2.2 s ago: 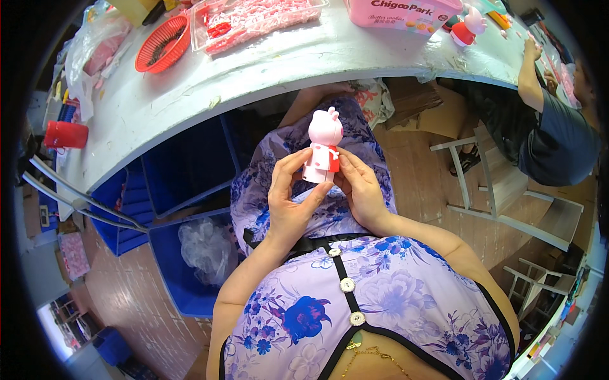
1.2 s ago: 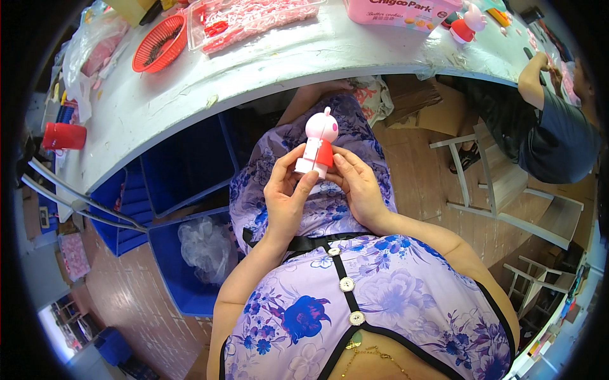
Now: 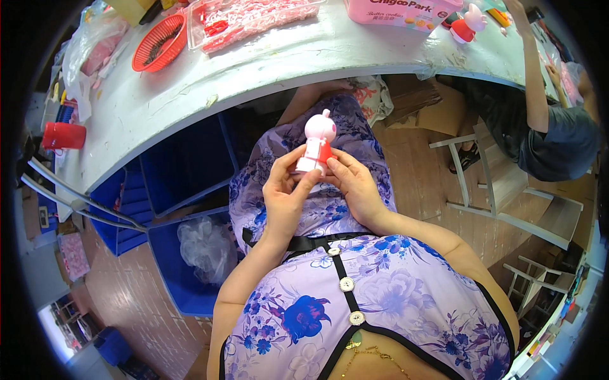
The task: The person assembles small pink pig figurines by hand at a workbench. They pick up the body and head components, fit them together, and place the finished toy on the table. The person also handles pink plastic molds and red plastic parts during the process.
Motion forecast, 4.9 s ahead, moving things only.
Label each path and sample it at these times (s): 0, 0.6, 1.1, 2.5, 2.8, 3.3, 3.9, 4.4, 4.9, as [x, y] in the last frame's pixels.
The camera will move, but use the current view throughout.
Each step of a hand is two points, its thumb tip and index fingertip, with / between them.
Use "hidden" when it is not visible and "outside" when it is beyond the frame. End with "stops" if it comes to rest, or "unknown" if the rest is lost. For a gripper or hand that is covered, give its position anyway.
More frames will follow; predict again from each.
pink pig figurine with red dress: [318, 142] [326, 146] [332, 148] [329, 145] [328, 145] [323, 142] [254, 83] [195, 72] [196, 69]
left hand: [313, 171]/[303, 147] [326, 184]/[305, 151] [326, 186]/[307, 153] [327, 184]/[306, 153] [327, 183]/[306, 152] [317, 176]/[303, 148] [277, 138]/[236, 104] [208, 113]/[187, 95] [209, 118]/[199, 105]
right hand: [333, 159]/[320, 151] [339, 166]/[326, 143] [344, 168]/[327, 142] [343, 165]/[325, 144] [342, 164]/[326, 143] [333, 168]/[328, 141] [261, 120]/[266, 76] [207, 92]/[205, 54] [212, 92]/[208, 52]

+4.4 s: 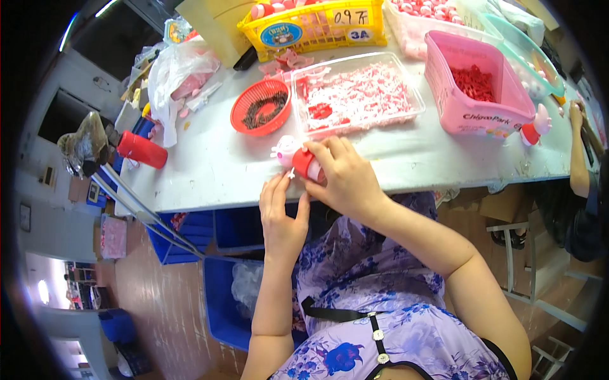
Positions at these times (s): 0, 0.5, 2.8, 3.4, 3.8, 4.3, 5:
left hand: [305, 196]/[287, 175] [305, 201]/[296, 183] stops

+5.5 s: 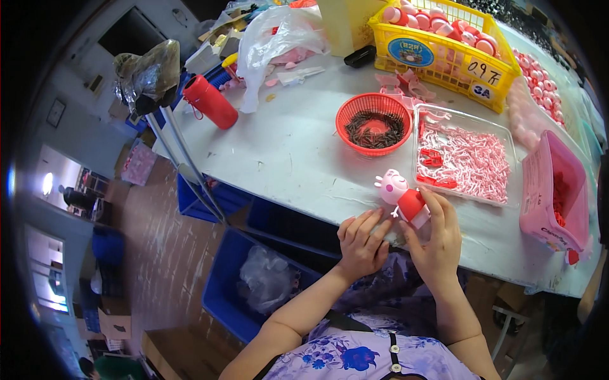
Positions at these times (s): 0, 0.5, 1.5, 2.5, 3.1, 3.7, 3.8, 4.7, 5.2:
pink pig figurine with red dress: [402, 197] [407, 195] [408, 202] [403, 198] [399, 196] hidden hidden [301, 135] [301, 135]
pink pig half shell with solid head: hidden hidden hidden hidden [220, 143] [298, 170] [293, 173] [484, 107] [492, 125]
left hand: [388, 240]/[388, 218] [264, 177]/[257, 162] [202, 106]/[198, 103] [214, 109]/[199, 108] [217, 134]/[212, 136] [272, 168]/[299, 144] [267, 170]/[293, 146] [471, 110]/[476, 114] [460, 107]/[453, 118]
right hand: [407, 224]/[424, 189] [412, 222]/[430, 188] [415, 233]/[430, 188] [413, 227]/[428, 184] [407, 222]/[422, 181] [311, 153]/[319, 127] [306, 152]/[313, 126] [498, 95]/[485, 81] [491, 116]/[481, 111]

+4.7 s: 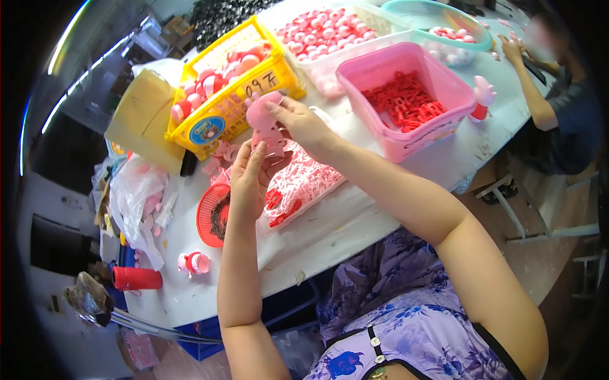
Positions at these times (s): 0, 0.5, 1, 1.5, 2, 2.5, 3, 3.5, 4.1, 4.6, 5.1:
pink pig half shell with solid head: [267, 123] [287, 127] [283, 143] [278, 148] [289, 138] stops
pink pig half shell with round hole: [213, 169] [213, 169] [214, 164] [195, 155] [262, 141] stops
left hand: [257, 143]/[269, 136] [253, 146]/[262, 153] [219, 166]/[219, 172] [203, 166]/[196, 163] [245, 157]/[244, 142] [249, 155]/[244, 136] stops
right hand: [267, 103]/[256, 100] [277, 125]/[272, 127] [276, 140]/[270, 148] [274, 140]/[264, 155] [275, 133]/[274, 133] [279, 128]/[275, 128] [284, 120]/[273, 127] [292, 112]/[276, 120] stops

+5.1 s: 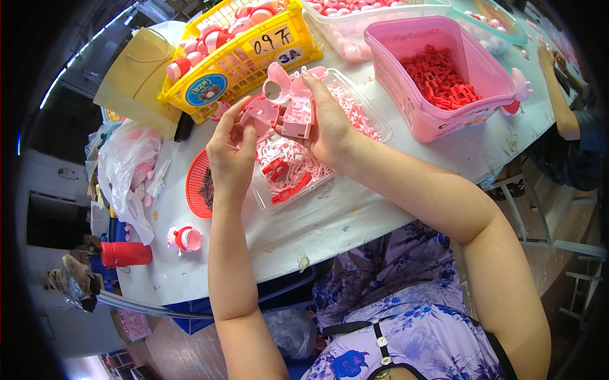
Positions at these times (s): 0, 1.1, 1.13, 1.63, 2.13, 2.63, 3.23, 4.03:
pink pig half shell with solid head: [301, 103] [295, 106] [296, 106] [296, 105] [296, 106] [301, 98] [294, 95] [289, 96]
pink pig half shell with round hole: [267, 103] [257, 103] [258, 103] [258, 103] [260, 103] [251, 100] [252, 101] hidden
left hand: [253, 123]/[248, 100] [245, 126]/[247, 103] [247, 125]/[248, 103] [248, 126]/[248, 104] [248, 127]/[248, 105] [238, 122]/[237, 108] [238, 122]/[236, 108] unknown
right hand: [308, 74]/[285, 81] [300, 74]/[276, 87] [301, 74]/[277, 86] [300, 74]/[278, 86] [300, 76]/[278, 86] [299, 87]/[289, 95] [290, 91]/[282, 98] [285, 91]/[272, 101]

